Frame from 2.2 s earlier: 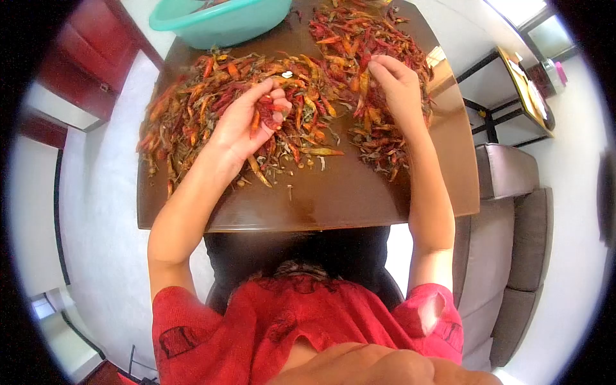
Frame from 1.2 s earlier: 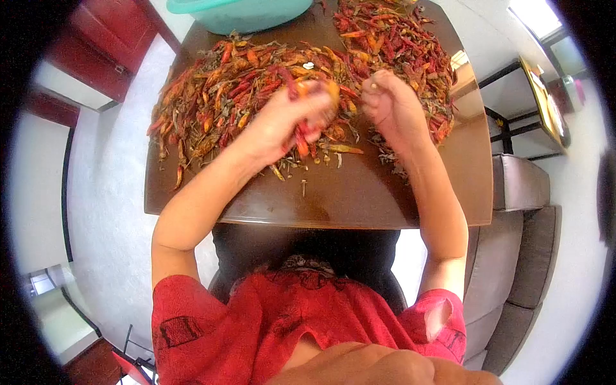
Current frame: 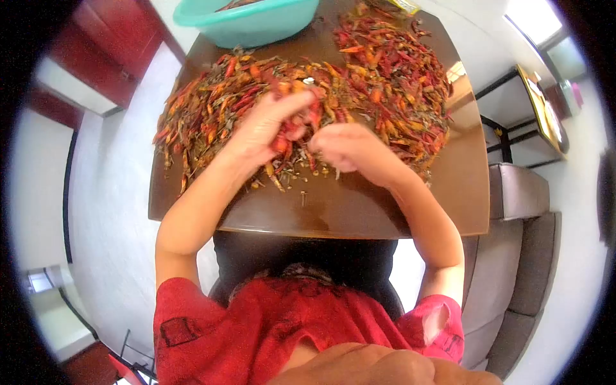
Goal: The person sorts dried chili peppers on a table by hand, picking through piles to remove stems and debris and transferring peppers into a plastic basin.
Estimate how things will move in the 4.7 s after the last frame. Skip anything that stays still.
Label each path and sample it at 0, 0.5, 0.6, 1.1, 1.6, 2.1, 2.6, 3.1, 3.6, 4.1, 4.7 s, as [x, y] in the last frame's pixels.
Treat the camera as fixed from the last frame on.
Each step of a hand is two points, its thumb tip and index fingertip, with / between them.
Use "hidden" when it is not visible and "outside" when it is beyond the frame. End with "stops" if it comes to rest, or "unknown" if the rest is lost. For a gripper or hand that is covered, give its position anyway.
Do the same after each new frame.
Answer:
handful of dried chili peppers: [292, 120] outside outside hidden hidden hidden hidden hidden hidden hidden hidden
handful of dried chili peppers: hidden hidden hidden hidden hidden hidden hidden hidden [367, 79] [346, 85] [378, 76]
left hand: [308, 92]/[312, 94] outside outside [354, 7]/[346, 5] [370, 128]/[379, 126] [350, 83]/[353, 90] [333, 124]/[329, 121] [356, 83]/[357, 80] [370, 78]/[364, 88] [346, 85]/[346, 92] [384, 80]/[378, 78]
right hand: [319, 143]/[317, 154] [307, 202]/[302, 207] [307, 202]/[303, 207] [309, 214]/[306, 217] [312, 217]/[310, 219] [310, 194]/[307, 198] [339, 114]/[338, 123] [315, 144]/[323, 157] [335, 120]/[338, 136] [348, 106]/[344, 116] [381, 97]/[389, 108]

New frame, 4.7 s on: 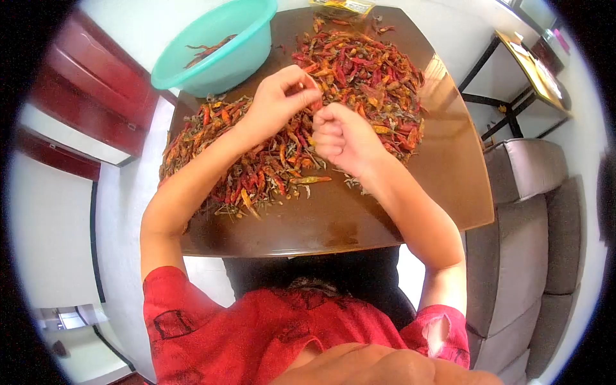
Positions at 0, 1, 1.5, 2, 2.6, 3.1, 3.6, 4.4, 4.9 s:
handful of dried chili peppers: [313, 94] [304, 69] [269, 144] [279, 173] [258, 157] [242, 156] [242, 161] [251, 150] [245, 164]
small bunch of red and orange chilies: hidden hidden hidden hidden hidden hidden [320, 62] [269, 139] [274, 152]
left hand: [319, 96]/[313, 96] [304, 76]/[301, 64] [267, 137]/[279, 146] [280, 182]/[283, 187] [257, 133]/[272, 146] [239, 135]/[246, 132] [241, 140]/[246, 139] [259, 148]/[265, 135] [251, 140]/[262, 140]
right hand: [321, 114]/[331, 121] [292, 152]/[301, 155] [295, 127]/[290, 133] [286, 155]/[288, 163] [311, 114]/[318, 126] [313, 75]/[320, 69] [314, 72]/[329, 67] [256, 135]/[259, 133] [262, 129]/[262, 144]

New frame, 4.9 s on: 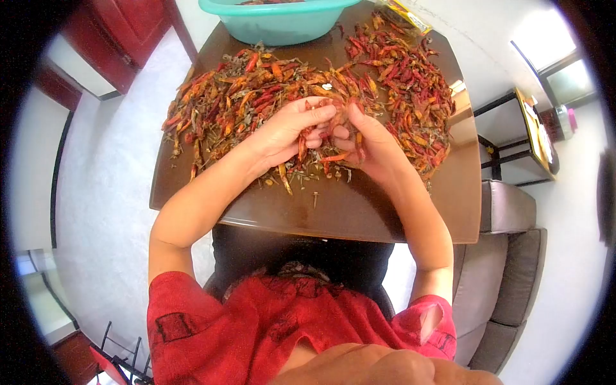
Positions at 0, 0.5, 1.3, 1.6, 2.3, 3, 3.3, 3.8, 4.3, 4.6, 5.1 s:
handful of dried chili peppers: [313, 130] [327, 125] [300, 110] [306, 114] [313, 121] [316, 119] [315, 129] [327, 133] [306, 119] [297, 120] [304, 102]
small bunch of red and orange chilies: [352, 130] [365, 119] [356, 135] [356, 124] [349, 139] [346, 132] [350, 129] [356, 125] [363, 121] [356, 118] [375, 107]
left hand: [335, 109]/[340, 112] [346, 131]/[344, 130] [313, 88]/[312, 97] [314, 89]/[313, 103] [328, 105]/[328, 114] [332, 104]/[331, 112] [338, 114]/[335, 126] [340, 146]/[337, 147] [317, 83]/[318, 106] [314, 84]/[310, 103] [328, 105]/[335, 97]
right hand: [350, 104]/[338, 117] [351, 114]/[350, 122] [357, 104]/[339, 120] [342, 118]/[338, 124] [334, 141]/[340, 140] [334, 136]/[336, 148] [350, 126]/[353, 138] [347, 134]/[357, 134] [367, 102]/[356, 114] [365, 102]/[336, 97] [388, 96]/[362, 83]

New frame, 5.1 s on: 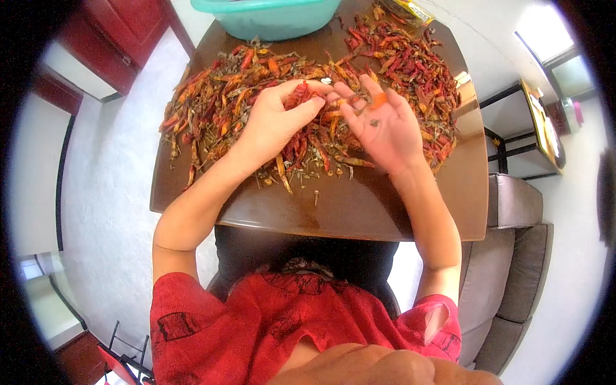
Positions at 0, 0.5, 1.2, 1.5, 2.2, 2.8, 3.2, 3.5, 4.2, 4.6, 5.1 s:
handful of dried chili peppers: [299, 98] [310, 102] [324, 127] [317, 112] [319, 124] [318, 119] [318, 119] [318, 119] [305, 105] [287, 112] [294, 111]
small bunch of red and orange chilies: [376, 101] [407, 99] [397, 106] [392, 109] [343, 122] hidden hidden hidden hidden hidden hidden
left hand: [324, 101]/[333, 92] [329, 107]/[332, 112] [334, 137]/[334, 129] [339, 123]/[335, 130] [339, 118]/[344, 121] [339, 127]/[337, 126] [341, 127]/[340, 129] [347, 132]/[340, 131] [330, 106]/[335, 97] [310, 83]/[315, 88] [319, 93]/[328, 94]
right hand: [389, 89]/[361, 76] [415, 82]/[404, 80] [348, 115]/[355, 126] [402, 88]/[386, 91] [361, 98]/[334, 94] [354, 113]/[346, 111] [353, 126]/[354, 121] [402, 95]/[403, 103] [389, 98]/[356, 76] [357, 111]/[336, 106] [349, 115]/[339, 124]

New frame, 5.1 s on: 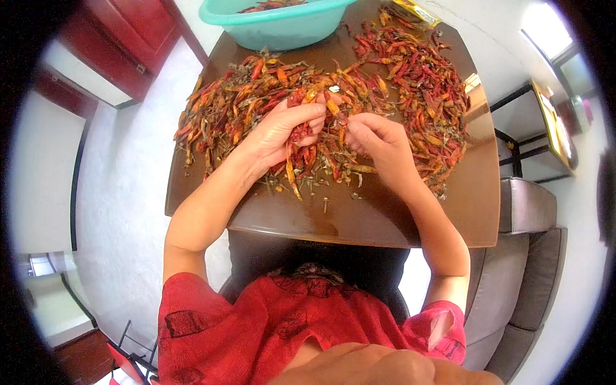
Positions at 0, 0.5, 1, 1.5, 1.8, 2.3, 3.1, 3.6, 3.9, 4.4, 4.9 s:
handful of dried chili peppers: [300, 120] [311, 121] [305, 128] outside hidden hidden hidden hidden hidden hidden hidden
left hand: [324, 102]/[333, 103] [326, 111]/[326, 108] [322, 102]/[329, 101] outside outside [408, 140]/[424, 138] [415, 122]/[418, 114] [574, 107]/[573, 92] unknown
right hand: [354, 124]/[345, 132] [343, 143]/[340, 134] [346, 135]/[343, 135] [342, 170]/[341, 162] [320, 219]/[328, 211] [329, 228]/[341, 223] [487, 87]/[469, 78] [472, 107]/[462, 96] [481, 108]/[473, 101] [484, 112]/[477, 101] [486, 114]/[483, 104]

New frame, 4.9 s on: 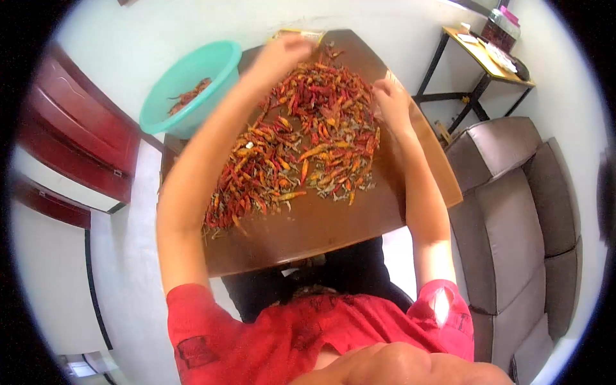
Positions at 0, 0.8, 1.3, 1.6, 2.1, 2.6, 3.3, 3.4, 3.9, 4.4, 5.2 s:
pile of dried chili peppers: [245, 178] [245, 178] [245, 178] [211, 177] [213, 184] [210, 191] [218, 190] [227, 184] [211, 183] stops
dried red chili pepper: hidden hidden hidden hidden hidden hidden hidden hidden [243, 155] [239, 170] [238, 176]
left hand: [307, 52]/[309, 45] [315, 102]/[316, 85] [289, 172]/[289, 146] [269, 184]/[269, 159] [269, 176]/[265, 158] [136, 196]/[132, 186] [161, 173]/[153, 164] [165, 170]/[161, 163] [231, 155]/[236, 144] [230, 164]/[232, 161] [234, 171]/[236, 175]
right hand: [378, 91]/[374, 84] [349, 124]/[355, 119] [343, 169]/[350, 164] [339, 142]/[349, 142] [295, 121]/[298, 119] [302, 118]/[304, 110] [287, 119]/[289, 122] [283, 120]/[285, 123] [260, 141]/[256, 148] [250, 175]/[252, 185] [258, 186]/[264, 185]

